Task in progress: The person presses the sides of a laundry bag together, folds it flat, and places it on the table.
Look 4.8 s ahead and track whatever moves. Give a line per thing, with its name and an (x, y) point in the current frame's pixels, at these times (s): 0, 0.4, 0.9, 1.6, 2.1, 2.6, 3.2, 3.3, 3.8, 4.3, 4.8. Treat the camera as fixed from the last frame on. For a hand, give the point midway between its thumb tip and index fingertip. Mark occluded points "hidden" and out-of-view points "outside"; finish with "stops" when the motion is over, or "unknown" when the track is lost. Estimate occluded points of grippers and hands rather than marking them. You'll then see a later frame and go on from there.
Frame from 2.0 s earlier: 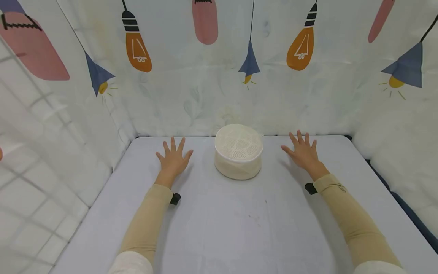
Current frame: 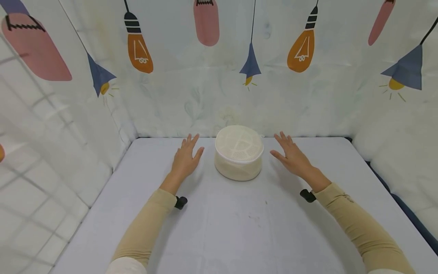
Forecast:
left hand: (193, 141) (198, 139) (202, 137) (207, 143) (210, 145) (211, 145) (212, 146) (212, 146) (213, 147) stops

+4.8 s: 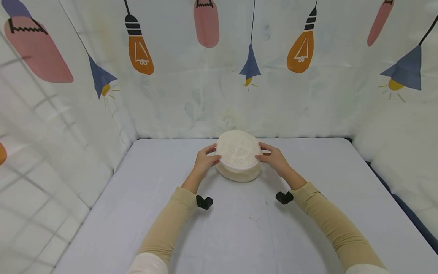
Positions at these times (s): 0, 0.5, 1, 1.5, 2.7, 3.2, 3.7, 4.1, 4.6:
left hand: (212, 151) (212, 152) (212, 153) (211, 155) (211, 157) stops

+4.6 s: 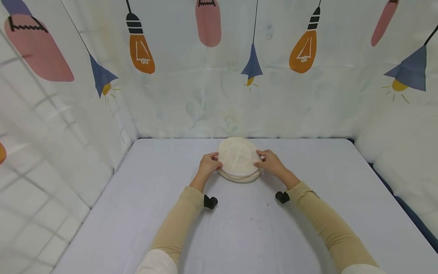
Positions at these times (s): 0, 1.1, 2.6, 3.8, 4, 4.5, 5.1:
right hand: (250, 158) (249, 157) (240, 159) unknown

